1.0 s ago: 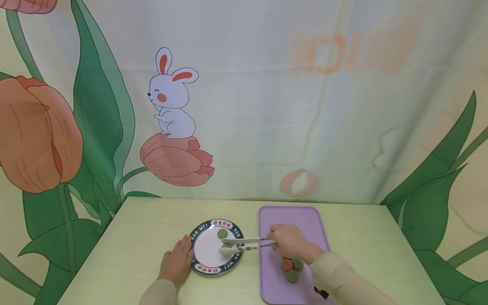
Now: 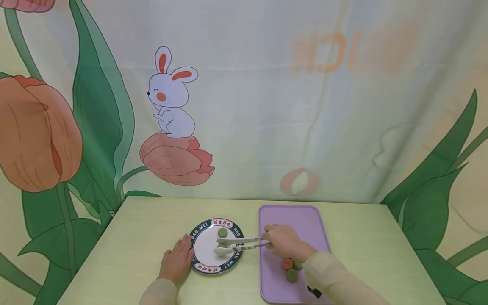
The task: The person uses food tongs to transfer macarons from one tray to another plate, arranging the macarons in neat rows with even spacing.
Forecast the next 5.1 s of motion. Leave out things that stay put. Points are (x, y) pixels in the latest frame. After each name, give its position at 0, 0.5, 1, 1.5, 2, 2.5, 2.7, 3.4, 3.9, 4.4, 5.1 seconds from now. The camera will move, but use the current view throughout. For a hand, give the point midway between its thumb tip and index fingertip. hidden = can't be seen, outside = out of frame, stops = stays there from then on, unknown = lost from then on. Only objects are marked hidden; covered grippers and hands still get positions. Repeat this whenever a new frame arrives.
white food tongs: (243, 245) (241, 245) (237, 242) (234, 240) (230, 239) (228, 238) (227, 239) (228, 238) (230, 233) (233, 236) (240, 238)
green macaron: (222, 246) (219, 247) (216, 243) (213, 240) (209, 239) (207, 238) stops
right hand: (260, 234) (256, 233) (253, 232) (250, 230) (245, 230) (244, 230) (243, 229) (244, 229) (246, 225) (250, 227) (256, 229)

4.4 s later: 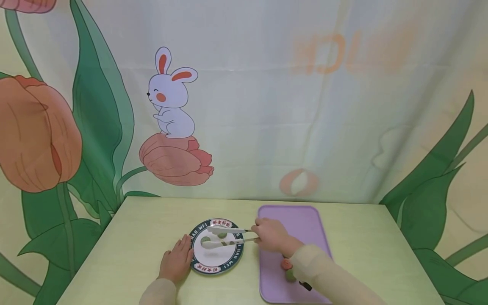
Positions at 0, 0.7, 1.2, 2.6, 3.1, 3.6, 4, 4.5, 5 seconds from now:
white food tongs: (233, 236) (240, 238) (245, 243) (259, 247) (263, 246) (267, 245) (273, 244) (282, 243) (287, 243)
right hand: (249, 227) (256, 229) (262, 233) (273, 237) (279, 237) (286, 238) (287, 238) (293, 237) (297, 237)

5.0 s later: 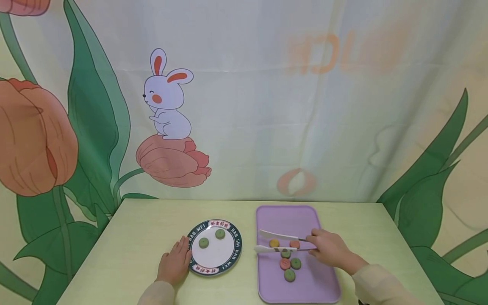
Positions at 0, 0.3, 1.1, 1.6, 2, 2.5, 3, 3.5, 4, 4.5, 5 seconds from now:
white food tongs: (285, 243) (288, 243) (294, 242) (295, 242) (296, 243) (296, 243) (297, 243) (299, 241) (298, 238) (293, 235) (287, 235)
yellow macaron: (274, 243) (274, 243) (274, 243) (274, 243) (274, 243) (274, 243) (274, 242) (276, 240) (275, 236) (270, 234) (263, 234)
right hand: (295, 236) (299, 236) (304, 236) (304, 236) (306, 237) (307, 238) (307, 237) (308, 235) (307, 232) (303, 229) (297, 228)

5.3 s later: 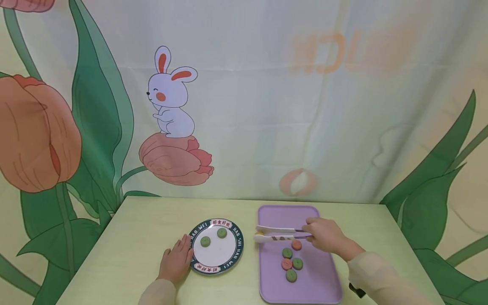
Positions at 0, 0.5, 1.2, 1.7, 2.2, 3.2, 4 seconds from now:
white food tongs: (284, 234) (277, 235) (267, 235) (261, 237) (256, 238) (247, 241) (241, 241)
yellow macaron: (260, 233) (253, 234) (244, 235) (238, 238) (233, 239) (226, 242) (220, 242)
right hand: (294, 228) (288, 227) (281, 227) (274, 229) (269, 230) (261, 232) (255, 231)

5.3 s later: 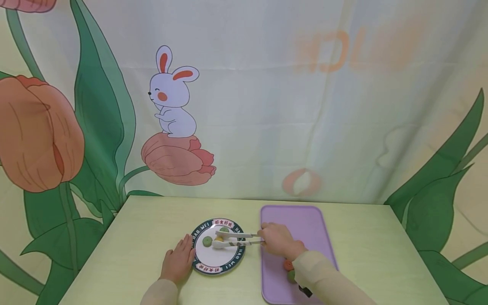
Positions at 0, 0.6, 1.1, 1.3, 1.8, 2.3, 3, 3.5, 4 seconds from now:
white food tongs: (241, 240) (244, 240) (248, 243) (250, 243) (255, 242) (261, 242) (272, 241) (282, 243) (288, 244)
right hand: (255, 231) (258, 231) (264, 233) (265, 233) (270, 234) (276, 233) (287, 233) (294, 236) (300, 238)

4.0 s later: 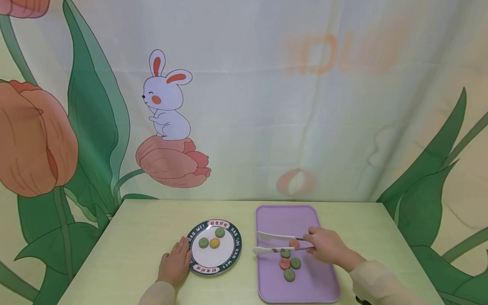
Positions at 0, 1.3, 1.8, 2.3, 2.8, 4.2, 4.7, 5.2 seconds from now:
white food tongs: (284, 243) (297, 248) (301, 249) (306, 249) (307, 249) (308, 250) (308, 246) (305, 243)
green macaron: (285, 253) (285, 253) (285, 253) (285, 253) (285, 253) (285, 248) (284, 244) (282, 242)
right hand: (295, 236) (307, 241) (310, 242) (313, 242) (315, 244) (317, 244) (317, 240) (314, 237)

